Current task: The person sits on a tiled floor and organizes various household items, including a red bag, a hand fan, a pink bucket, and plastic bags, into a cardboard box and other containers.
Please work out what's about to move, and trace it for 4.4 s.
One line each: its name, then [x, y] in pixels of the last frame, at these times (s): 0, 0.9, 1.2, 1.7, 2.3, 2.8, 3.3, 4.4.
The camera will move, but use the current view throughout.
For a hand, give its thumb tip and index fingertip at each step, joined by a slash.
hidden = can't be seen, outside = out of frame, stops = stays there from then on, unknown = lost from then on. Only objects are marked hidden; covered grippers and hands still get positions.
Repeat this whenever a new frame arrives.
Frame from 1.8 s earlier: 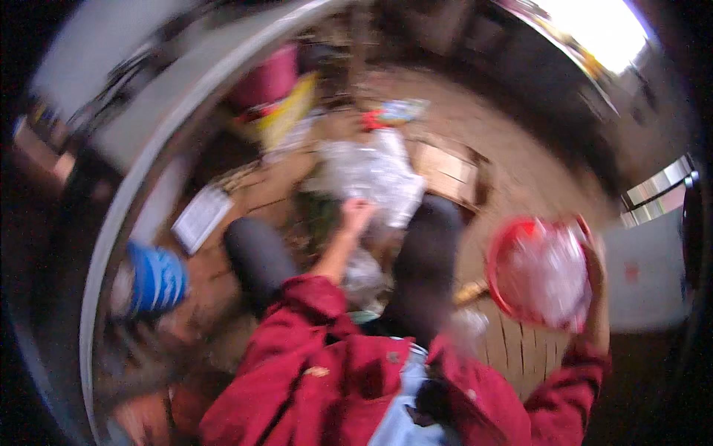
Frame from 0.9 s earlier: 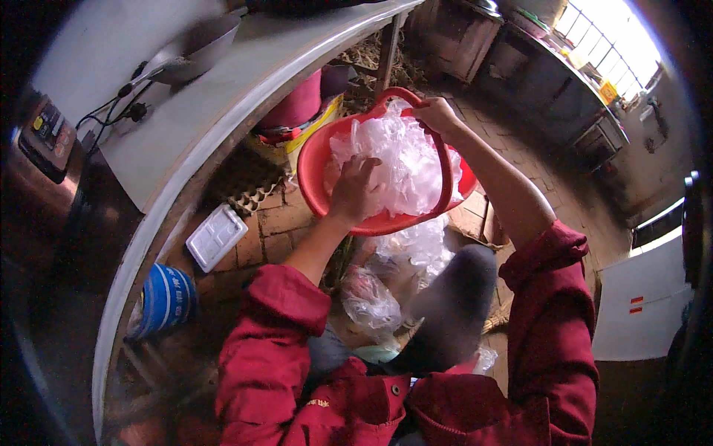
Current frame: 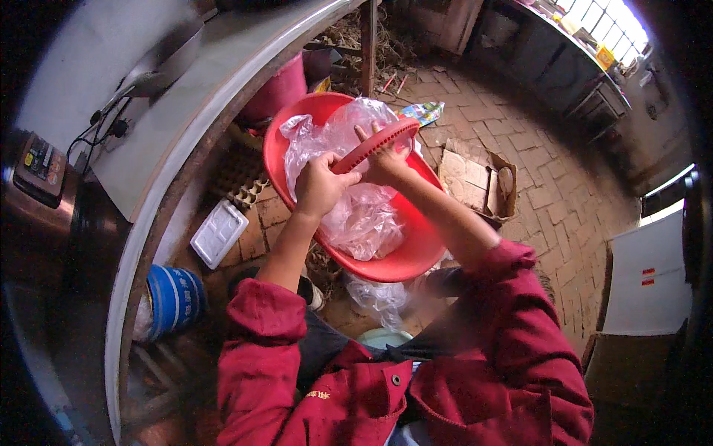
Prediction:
red plastic basket with handle: [356, 190] [371, 180] [351, 185] [328, 176] [343, 169] [330, 181] [332, 176] [336, 181]
crumpled clear plastic bag: [340, 134] [320, 140] [283, 150] stops
thin translucent plastic bag: [362, 223] [362, 223] [362, 223] [362, 189] [393, 164] [387, 177] [392, 170] [386, 201]
left hand: [352, 174]/[343, 169] [347, 173]/[342, 167] [347, 178]/[339, 173] [324, 170]/[315, 169] [340, 166]/[333, 165] [349, 181]/[346, 176] [361, 179]/[358, 172] [370, 176]/[364, 173]
right hand: [351, 186]/[357, 140] [326, 184]/[325, 175] [396, 221]/[383, 189] [394, 162]/[388, 155] [415, 131]/[407, 127] [366, 203]/[353, 171] [301, 188]/[300, 153] [389, 189]/[388, 181]

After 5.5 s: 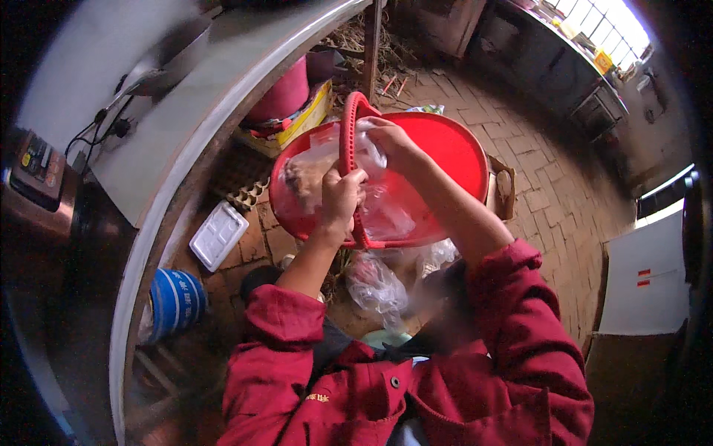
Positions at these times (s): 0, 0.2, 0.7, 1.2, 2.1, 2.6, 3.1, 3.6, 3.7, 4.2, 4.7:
red plastic basket with handle: [379, 178] [376, 180] [376, 175] [375, 181] [382, 178] [344, 179] [261, 202] [221, 199] [222, 189] [227, 182] [234, 190]
clear plastic bag of ginger: [323, 176] [321, 197] [303, 195] [331, 206] [357, 208] [205, 211] stops
left hand: [365, 170]/[358, 170] [361, 171]/[351, 171] [362, 184]/[354, 185] [361, 192]/[357, 191] [359, 183]/[355, 189] [335, 174]/[334, 184] [235, 198]/[230, 208] [185, 204]/[188, 213] [187, 198]/[190, 207] [192, 184]/[192, 192] [217, 209]/[214, 212]
right hand: [363, 132]/[352, 125] [341, 168]/[333, 161] [338, 223]/[344, 202] [382, 197]/[382, 175] [379, 153]/[382, 155] [387, 137]/[387, 137] [405, 148]/[403, 148] [402, 163]/[401, 164] [405, 162]/[403, 163] [407, 170]/[407, 167] [422, 162]/[422, 156]

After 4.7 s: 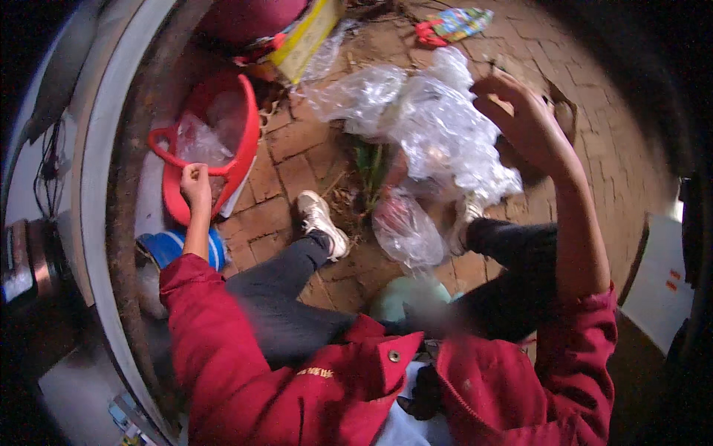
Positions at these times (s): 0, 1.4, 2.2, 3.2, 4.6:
clear plastic bag with reddish contents: [407, 230] [399, 230] [396, 217] [263, 217] [246, 234]
left hand: [206, 163]/[203, 168] [388, 220]/[358, 214] [411, 210]/[406, 210] [246, 212]/[251, 206] [395, 185]/[383, 151]
right hand: [483, 103]/[481, 91] [413, 176]/[430, 157] [410, 238]/[419, 238] [413, 200]/[409, 194] [472, 106]/[476, 87]

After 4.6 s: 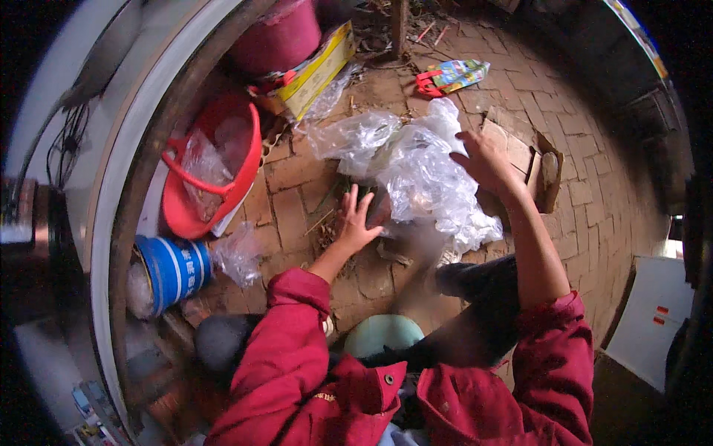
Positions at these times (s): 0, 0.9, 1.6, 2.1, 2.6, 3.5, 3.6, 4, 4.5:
crumpled clear plastic bag: [421, 173] [404, 173] [357, 172] [323, 213] [294, 264] [254, 225] [256, 221] [277, 252] [299, 260]
thin translucent plastic bag: hidden hidden hidden hidden [410, 213] [410, 213] [410, 213] [404, 209] [391, 235]
left hand: [380, 227]/[372, 194] [389, 171]/[392, 174] [353, 205]/[358, 196] [305, 225]/[310, 233] [280, 266]/[292, 242] [248, 229]/[253, 233] [250, 230]/[253, 235] [273, 265]/[272, 273] [378, 244]/[386, 257]
right hand: [453, 156]/[460, 138] [480, 156]/[487, 150] [394, 202]/[397, 198] [370, 191]/[374, 190] [373, 266]/[363, 254] [416, 185]/[420, 170] [421, 193]/[426, 170] [410, 204]/[415, 200] [401, 207]/[406, 210]

